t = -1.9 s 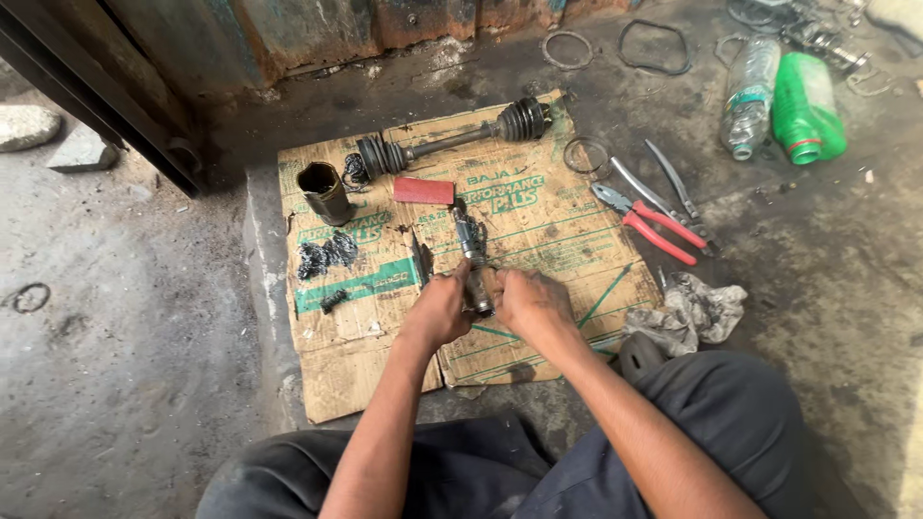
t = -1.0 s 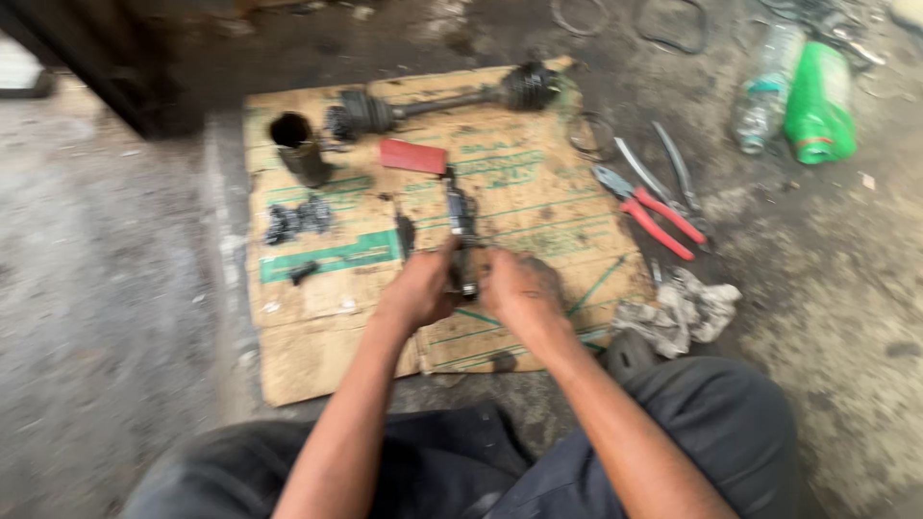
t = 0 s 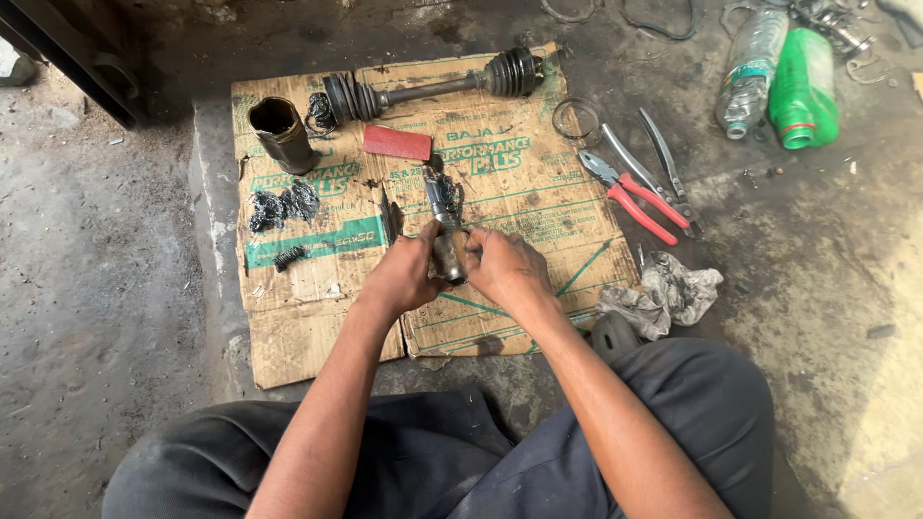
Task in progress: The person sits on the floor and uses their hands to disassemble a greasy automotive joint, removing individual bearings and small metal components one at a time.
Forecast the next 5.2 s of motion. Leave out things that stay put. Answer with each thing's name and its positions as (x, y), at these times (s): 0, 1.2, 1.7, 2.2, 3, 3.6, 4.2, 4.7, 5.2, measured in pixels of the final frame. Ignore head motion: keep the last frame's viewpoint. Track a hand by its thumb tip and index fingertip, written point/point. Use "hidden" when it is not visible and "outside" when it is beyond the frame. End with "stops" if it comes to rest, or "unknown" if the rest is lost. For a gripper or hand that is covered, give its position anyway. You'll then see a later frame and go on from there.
steel joint housing with splined shaft: (447, 241) (444, 240) (446, 240) (448, 241) (451, 238) (453, 238) (449, 235) (455, 238) (466, 240)
thin metal band clamp ring: (453, 251) (454, 253) (457, 250) (458, 251) (459, 250) (463, 250) (456, 244) (464, 250) (473, 245)
left hand: (441, 289)/(436, 222) (426, 287)/(430, 222) (441, 286)/(439, 217) (441, 288)/(439, 218) (438, 282)/(441, 223) (445, 283)/(444, 227) (446, 285)/(437, 226) (447, 289)/(444, 228) (460, 280)/(453, 225)
right hand: (473, 263)/(475, 250) (455, 259)/(461, 253) (465, 275)/(470, 273) (466, 269)/(472, 270) (466, 264)/(473, 265) (464, 254)/(469, 252) (465, 271)/(472, 269) (477, 279)/(485, 275) (485, 255)/(490, 244)

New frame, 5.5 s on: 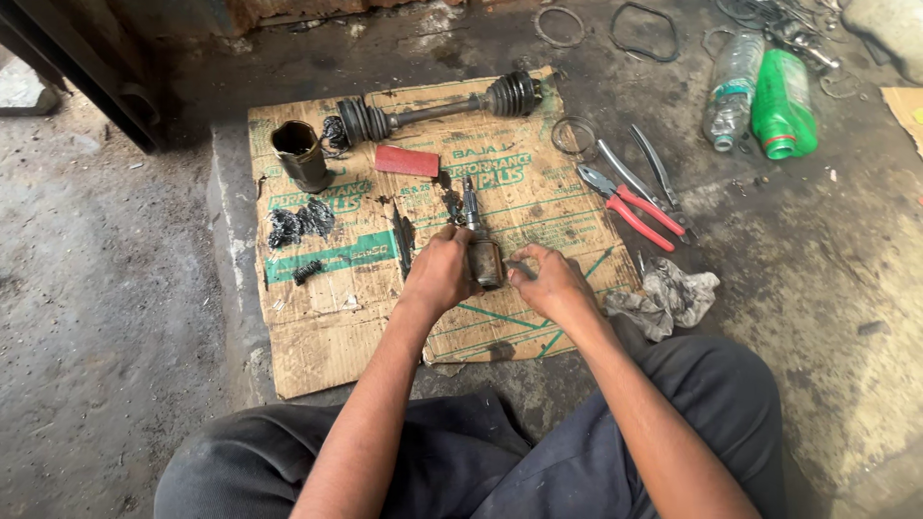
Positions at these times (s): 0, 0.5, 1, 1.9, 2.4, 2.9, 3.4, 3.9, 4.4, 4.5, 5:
right hand: (511, 274)/(518, 258) (498, 295)/(507, 286) (498, 290)/(507, 286) (497, 289)/(502, 284) (499, 288)/(498, 280) (495, 285)/(497, 276) (494, 284)/(496, 275) (502, 289)/(505, 279) stops

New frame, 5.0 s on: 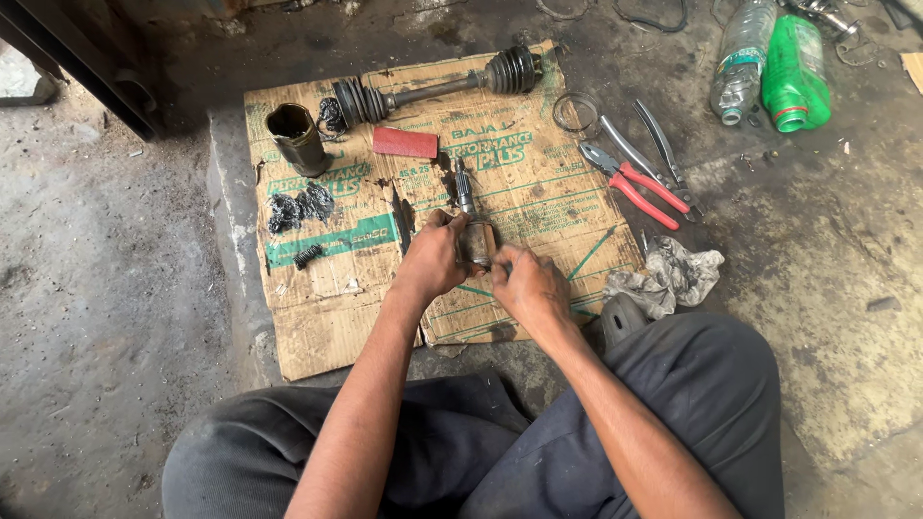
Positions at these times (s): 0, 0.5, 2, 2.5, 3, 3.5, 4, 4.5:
right hand: (497, 272)/(500, 262) (495, 270)/(499, 263) (485, 258)/(491, 252) (487, 265)/(491, 258) (487, 255)/(492, 245) (486, 247)/(490, 240) (489, 257)/(490, 245) (490, 257)/(495, 251)

